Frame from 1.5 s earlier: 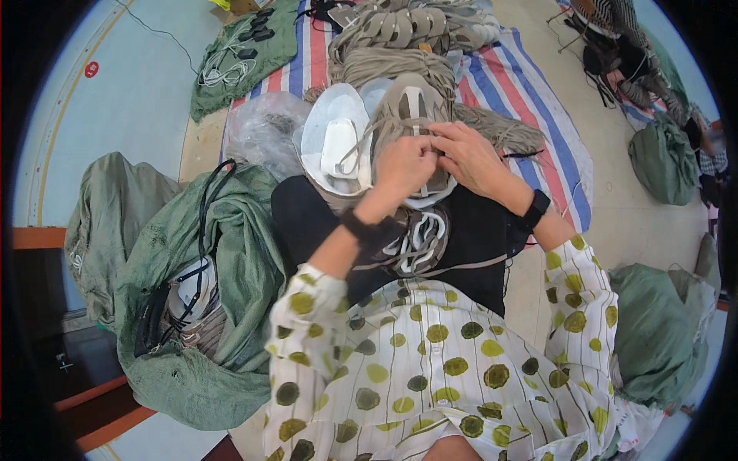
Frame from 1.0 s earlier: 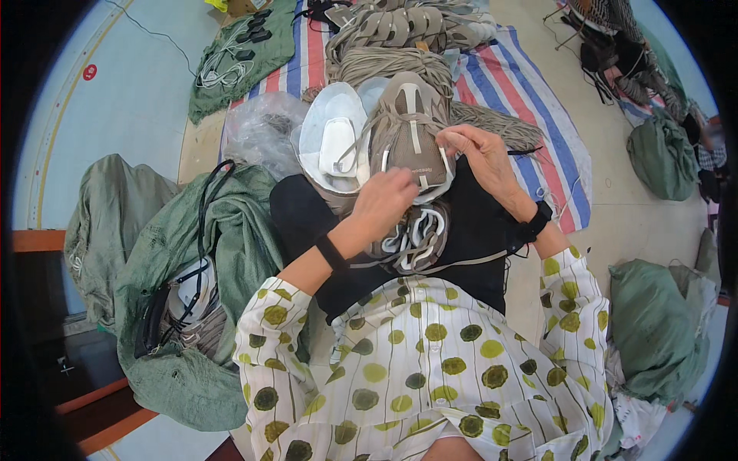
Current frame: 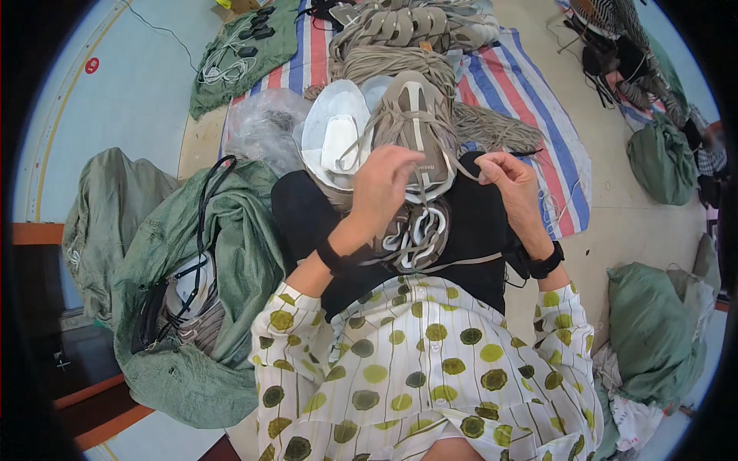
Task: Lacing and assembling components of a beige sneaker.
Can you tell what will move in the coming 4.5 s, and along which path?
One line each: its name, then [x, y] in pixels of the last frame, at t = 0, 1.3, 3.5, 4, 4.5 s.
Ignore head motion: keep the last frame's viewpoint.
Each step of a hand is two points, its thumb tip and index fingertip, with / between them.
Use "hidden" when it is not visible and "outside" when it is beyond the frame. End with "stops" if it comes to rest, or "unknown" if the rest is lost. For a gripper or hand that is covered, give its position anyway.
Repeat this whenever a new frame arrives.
beige flat shoelace: [424, 127] [420, 126] [235, 118] [233, 167] [339, 100]
right hand: [483, 166]/[477, 166] [444, 169]/[437, 159] [427, 108]/[429, 107] [431, 116]/[427, 108] [427, 110]/[425, 107]

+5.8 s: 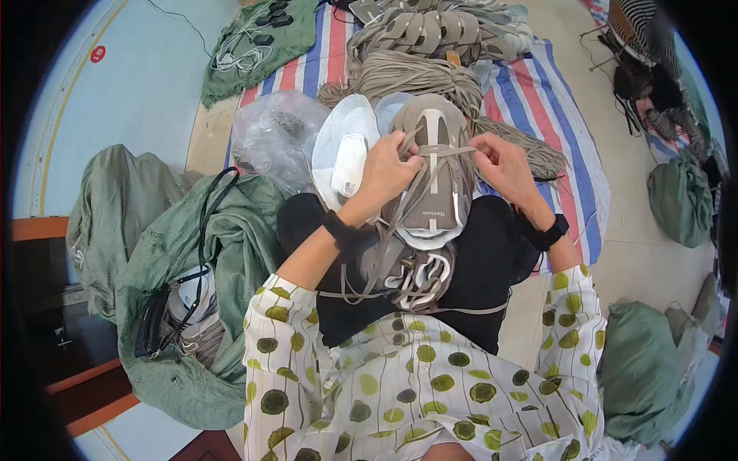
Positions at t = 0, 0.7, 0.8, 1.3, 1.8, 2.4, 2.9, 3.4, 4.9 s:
beige flat shoelace: [413, 171] [407, 173] [407, 172] [405, 174] [356, 252] [399, 180] [423, 136] [428, 132] [430, 164]
left hand: [416, 155]/[409, 150] [407, 162]/[404, 154] [407, 158]/[403, 145] [391, 132]/[402, 139] [280, 162]/[302, 182] unknown
right hand: [478, 154]/[476, 147] [451, 173]/[459, 172] [451, 172]/[460, 171] [454, 172]/[458, 170] [407, 149]/[404, 138] [408, 132]/[423, 132] [450, 131]/[447, 130] [448, 131]/[451, 126] [478, 211]/[476, 192]

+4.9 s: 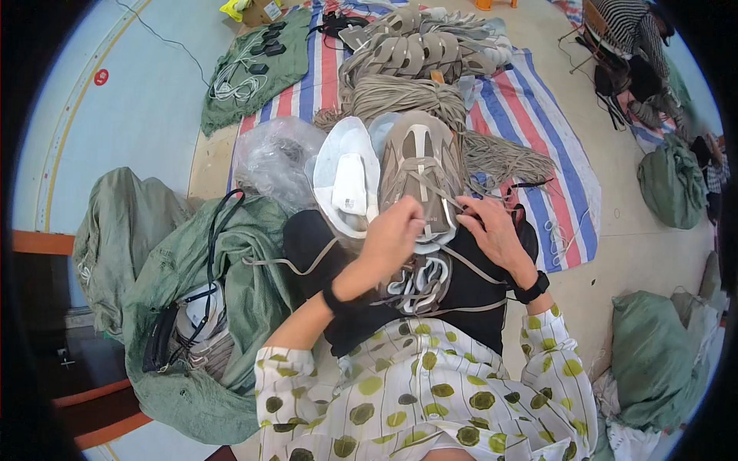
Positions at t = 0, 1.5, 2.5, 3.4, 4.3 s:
left hand: [424, 224]/[418, 217] [344, 200]/[344, 195] [392, 177]/[391, 178] [414, 196]/[403, 170] [396, 186]/[393, 176]
right hand: [469, 215]/[466, 198] [510, 185]/[505, 185] [458, 175]/[460, 177] [450, 173]/[454, 172] [446, 192]/[451, 168]

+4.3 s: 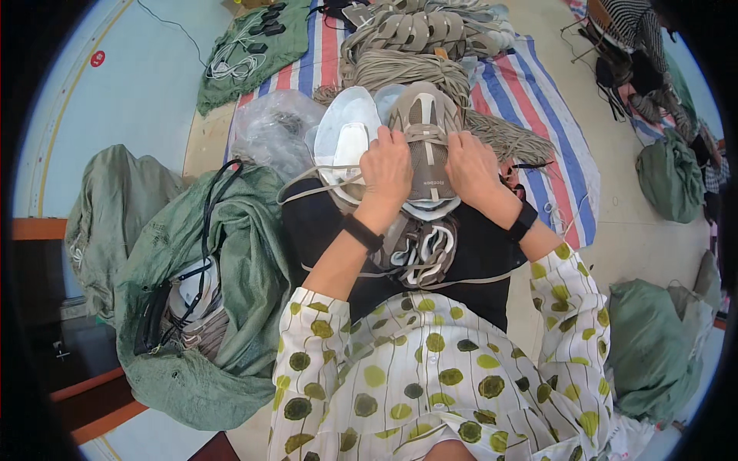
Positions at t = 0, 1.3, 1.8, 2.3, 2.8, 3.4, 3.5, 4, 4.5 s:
beige flat shoelace: [424, 136] [413, 142] [407, 142] [420, 136] [430, 145] [445, 170] [461, 174] [469, 187] [451, 162]
left hand: [399, 157]/[396, 146] [437, 195]/[442, 181] [445, 160]/[438, 162] [443, 173]/[433, 165] [457, 229]/[447, 230] [416, 142]/[411, 130] [422, 143]/[418, 132] [421, 162]/[424, 150] [450, 195]/[452, 190]
right hand: [449, 165]/[454, 141] [463, 158]/[453, 145] [466, 165]/[462, 153] [458, 165]/[458, 147] [468, 205]/[465, 193] [496, 241]/[484, 244] [545, 243]/[530, 247] [597, 305]/[595, 296] [477, 156]/[473, 148]

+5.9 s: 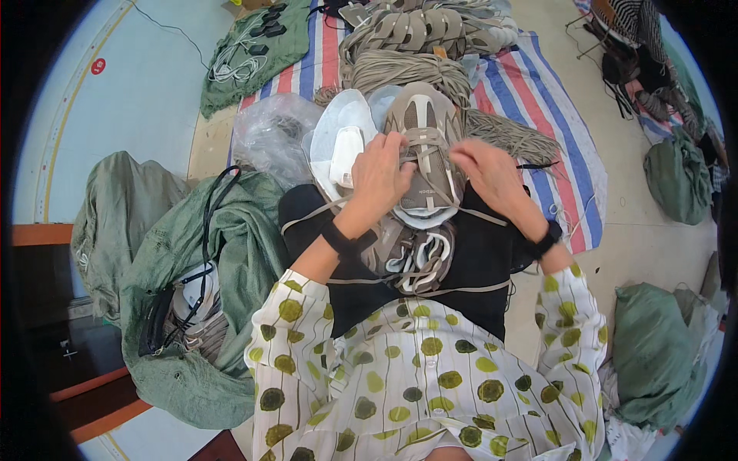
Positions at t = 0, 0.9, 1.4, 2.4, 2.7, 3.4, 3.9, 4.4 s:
left hand: [408, 165]/[402, 147] [395, 184]/[390, 176] [403, 176]/[395, 171] [355, 205]/[359, 212] [406, 152]/[399, 147] [228, 92]/[246, 64] [106, 216]/[107, 203] [256, 168]/[263, 168]
right hand: [458, 165]/[458, 160] [446, 146]/[444, 139] [451, 120]/[452, 117] [459, 164]/[460, 171] [449, 225]/[443, 224] [640, 210]/[632, 213] [663, 220]/[660, 211] [502, 155]/[497, 160]

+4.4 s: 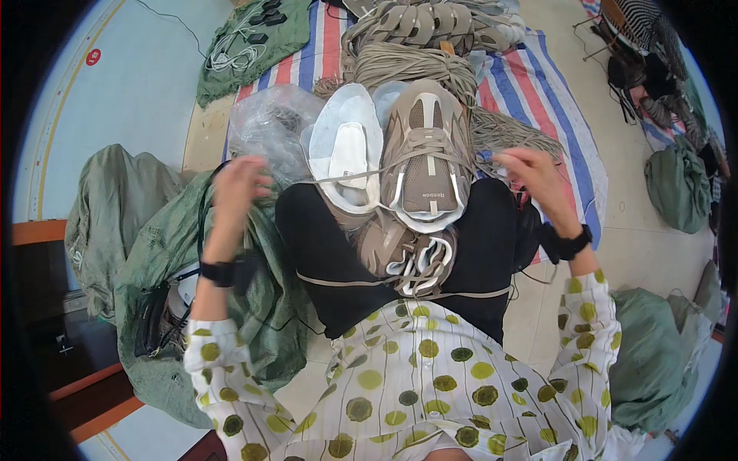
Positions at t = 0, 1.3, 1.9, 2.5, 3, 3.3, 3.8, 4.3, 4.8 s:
beige flat shoelace: [429, 150] [429, 146] [429, 142] [425, 137] [448, 140] [413, 212] [429, 153] [434, 154] [435, 154]
beige sneaker upper: [429, 154] [424, 155] [426, 155] [424, 153] [425, 217] [425, 217] [424, 151] stops
left hand: [249, 167]/[257, 165] [406, 164]/[409, 160] [396, 168]/[394, 157] [410, 159]/[411, 156] [439, 180]/[442, 176] [406, 138]/[405, 118] [404, 147]/[406, 142] [413, 147]/[418, 139] [414, 150]/[417, 141]
right hand: [505, 158]/[499, 162] [447, 151]/[457, 152] [458, 162]/[461, 152] [454, 169]/[446, 157] [464, 108]/[471, 105] [482, 163]/[480, 144] [433, 268]/[422, 276] stops

